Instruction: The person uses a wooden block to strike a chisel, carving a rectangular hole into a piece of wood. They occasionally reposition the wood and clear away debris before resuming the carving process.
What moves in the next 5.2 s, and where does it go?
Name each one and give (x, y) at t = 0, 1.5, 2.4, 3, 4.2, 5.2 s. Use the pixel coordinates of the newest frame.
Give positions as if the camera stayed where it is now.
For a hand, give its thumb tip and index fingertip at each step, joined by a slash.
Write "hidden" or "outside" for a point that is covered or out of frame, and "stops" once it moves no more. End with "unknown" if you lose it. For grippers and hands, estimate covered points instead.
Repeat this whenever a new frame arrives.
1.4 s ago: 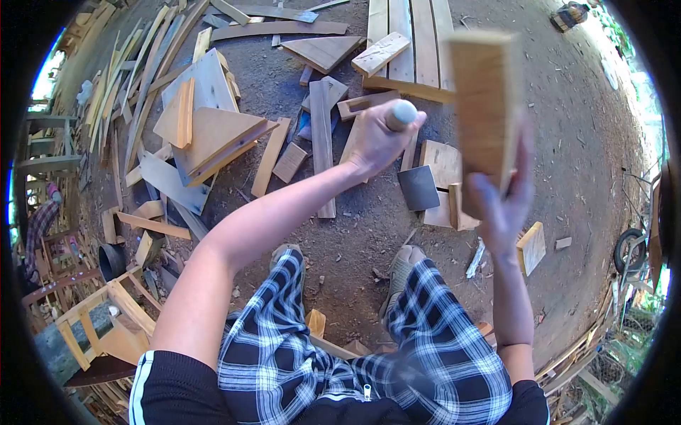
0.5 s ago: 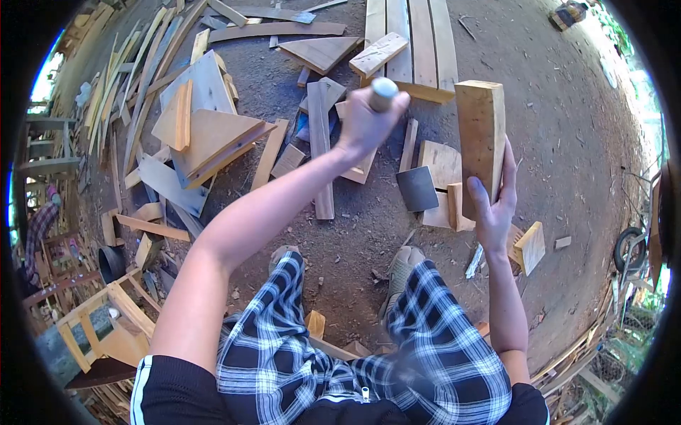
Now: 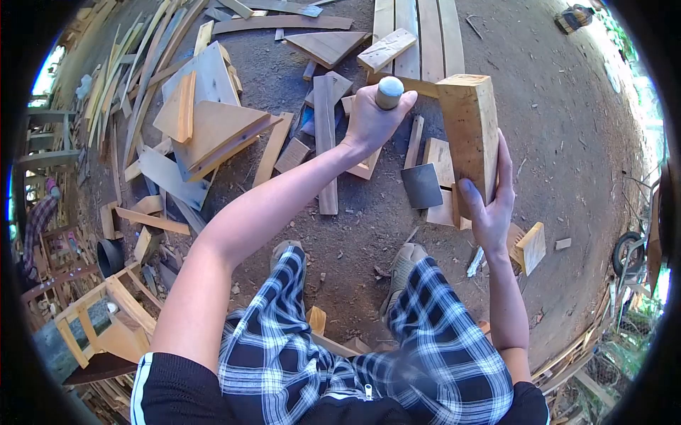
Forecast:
wooden-handled chisel: (387, 93) (361, 75) (386, 98) (403, 113) (395, 120) (369, 97)
long thick wooden block: (470, 140) (468, 144) (500, 99) (455, 104) (466, 123) (480, 145)
left hand: (415, 96)/(403, 110) (392, 76)/(384, 91) (416, 101)/(402, 114) (429, 125)/(418, 122) (425, 125)/(409, 135) (402, 94)/(391, 110)
right hand: (460, 181)/(499, 132) (455, 187)/(498, 138) (492, 162)/(511, 97) (449, 155)/(492, 88) (461, 180)/(503, 115) (468, 185)/(502, 142)

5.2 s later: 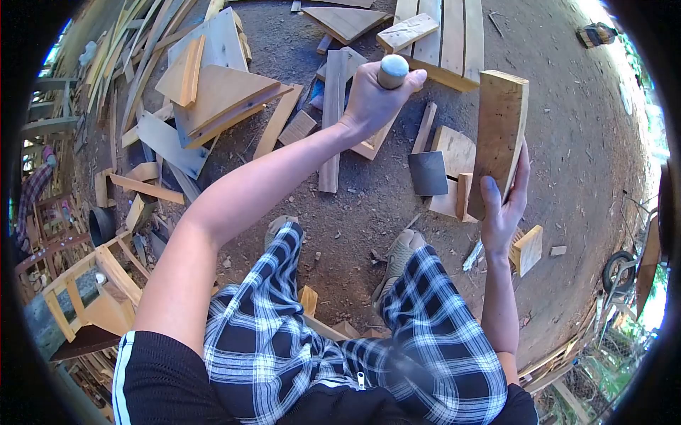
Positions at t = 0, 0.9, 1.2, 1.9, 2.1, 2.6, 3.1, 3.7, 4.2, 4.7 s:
wooden-handled chisel: (390, 73) (413, 102) (412, 114) (392, 91) (398, 92) (399, 102) (404, 137) (392, 195) (474, 224) (454, 194)
long thick wooden block: (499, 138) (461, 111) (448, 114) (458, 126) (490, 111) (459, 129) (467, 169) (465, 175) (467, 171) (466, 156)
left hand: (425, 75)/(411, 90) (443, 111)/(428, 112) (439, 113)/(428, 118) (420, 94)/(411, 102) (426, 99)/(414, 109) (426, 106)/(409, 114) (439, 142)/(415, 151) (434, 239)/(396, 218) (503, 242)/(485, 230) (484, 186)/(468, 184)
right hand: (484, 176)/(520, 139) (456, 163)/(492, 103) (450, 171)/(497, 108) (451, 175)/(495, 121) (467, 171)/(518, 109) (456, 171)/(492, 126) (458, 199)/(489, 168) (454, 205)/(486, 173) (457, 196)/(489, 168) (457, 198)/(487, 169)

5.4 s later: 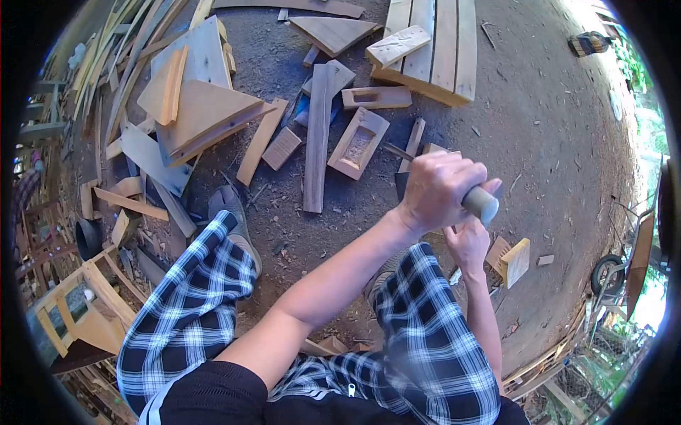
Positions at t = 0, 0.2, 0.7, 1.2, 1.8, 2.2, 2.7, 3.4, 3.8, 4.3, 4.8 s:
wooden-handled chisel: (476, 201) (456, 170) (439, 157) (436, 145) (445, 150) (465, 167) (331, 76) (444, 155) (439, 136) (444, 144) (390, 89)
long thick wooden block: (458, 225) (456, 208) (454, 198) (564, 131) (558, 145) (533, 160) (502, 161) (511, 148) (569, 147) (499, 132) (511, 165)
left hand: (496, 186)/(475, 184) (476, 158)/(452, 161) (459, 146)/(436, 150) (456, 131)/(434, 139) (462, 140)/(440, 144) (474, 156)/(460, 160) (366, 63)/(361, 78) (462, 142)/(442, 146) (460, 127)/(437, 131) (460, 139)/(439, 140) (414, 78)/(404, 96)
right hand: (445, 223)/(468, 193) (444, 219)/(473, 188) (444, 219)/(473, 187) (515, 177)/(541, 137) (521, 202)/(538, 161) (486, 205)/(529, 163) (480, 200)/(514, 167) (486, 190)/(519, 155) (505, 199)/(523, 161) (478, 180)/(526, 136) (479, 210)/(532, 170)

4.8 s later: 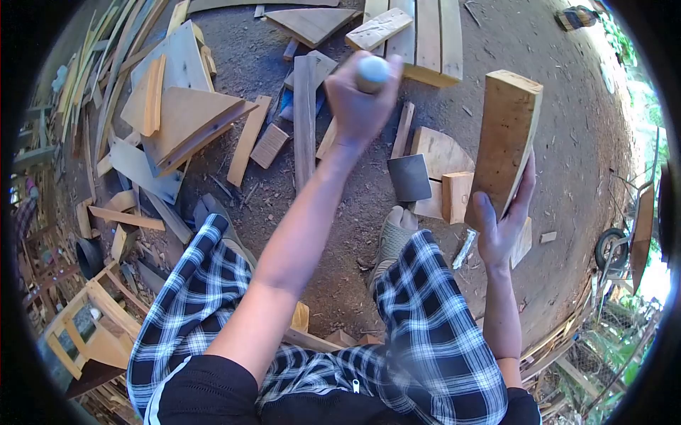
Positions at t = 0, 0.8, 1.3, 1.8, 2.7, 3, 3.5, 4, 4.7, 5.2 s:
wooden-handled chisel: (371, 74) (382, 91) (447, 132) (353, 63) (416, 108) (441, 131) (366, 71) (341, 82) (444, 131) (358, 75)
long thick wooden block: (505, 143) (483, 126) (558, 153) (505, 139) (558, 134) (560, 149) (493, 143) (484, 142) (525, 131) (506, 141)
left hand: (396, 60)/(387, 80) (410, 74)/(394, 91) (465, 124)/(441, 126) (385, 53)/(378, 71) (439, 96)/(423, 106) (459, 121)/(437, 124) (400, 63)/(388, 82) (375, 66)/(365, 86) (456, 121)/(437, 125) (394, 65)/(384, 85)
right hand: (476, 193)/(528, 148) (461, 174)/(509, 128) (494, 189)/(526, 154) (485, 174)/(515, 146) (480, 173)/(510, 133) (497, 190)/(528, 150) (474, 182)/(510, 143) (466, 182)/(505, 139) (488, 184)/(535, 142) (486, 179)/(516, 146)

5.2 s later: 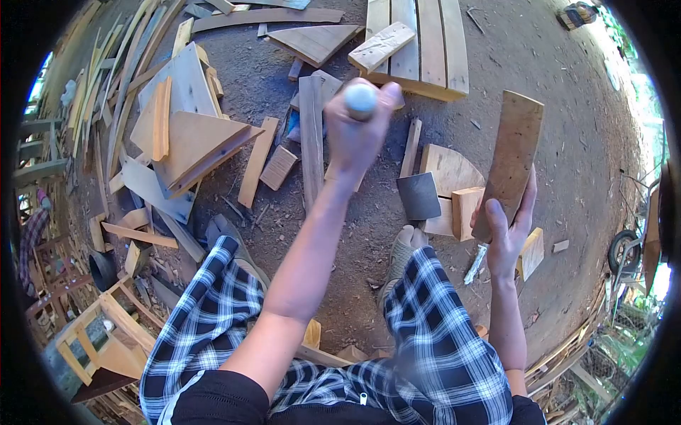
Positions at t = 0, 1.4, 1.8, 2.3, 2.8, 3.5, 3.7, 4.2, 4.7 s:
wooden-handled chisel: (360, 101) (442, 179) (338, 128) (342, 137) (442, 170) (318, 125) (330, 130) (439, 170) (331, 124)
long thick wooden block: (512, 159) (485, 159) (499, 160) (481, 163) (511, 156) (504, 160) (487, 163) (514, 161) (517, 162)
left hand: (395, 88)/(386, 110) (459, 163)/(440, 171) (372, 102)/(367, 125) (369, 108)/(362, 132) (458, 155)/(435, 164) (351, 99)/(343, 125) (360, 106)/(353, 129) (453, 155)/(434, 164) (365, 104)/(361, 123)
right hand: (492, 201)/(523, 163) (464, 217)/(514, 159) (471, 215)/(521, 165) (457, 217)/(506, 164) (470, 225)/(516, 170) (475, 210)/(518, 167) (463, 214)/(506, 164) (471, 230)/(516, 176) (496, 202)/(531, 168)

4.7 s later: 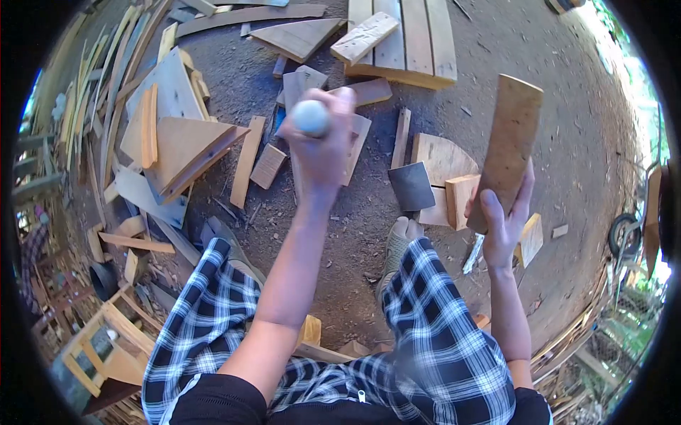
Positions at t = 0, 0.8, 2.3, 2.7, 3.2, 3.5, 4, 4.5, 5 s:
wooden-handled chisel: (312, 119) (386, 141) (294, 133) (320, 139) (402, 156) (374, 146) (283, 146) (393, 159) (428, 180)
long thick wooden block: (509, 147) (532, 103) (472, 153) (457, 141) (548, 156) (489, 138) (469, 146) (540, 145) (494, 143)
left hand: (345, 96)/(343, 115) (410, 121)/(392, 137) (326, 101)/(320, 127) (347, 110)/(346, 132) (419, 133)/(397, 148) (393, 119)/(381, 138) (308, 111)/(305, 136) (410, 133)/(393, 149) (441, 163)/(424, 172)
right hand: (489, 189)/(524, 153) (472, 211)/(519, 114) (456, 206)/(499, 150) (444, 203)/(491, 136) (476, 232)/(502, 163) (458, 202)/(505, 145) (450, 201)/(495, 146) (459, 220)/(493, 166) (471, 211)/(522, 152)

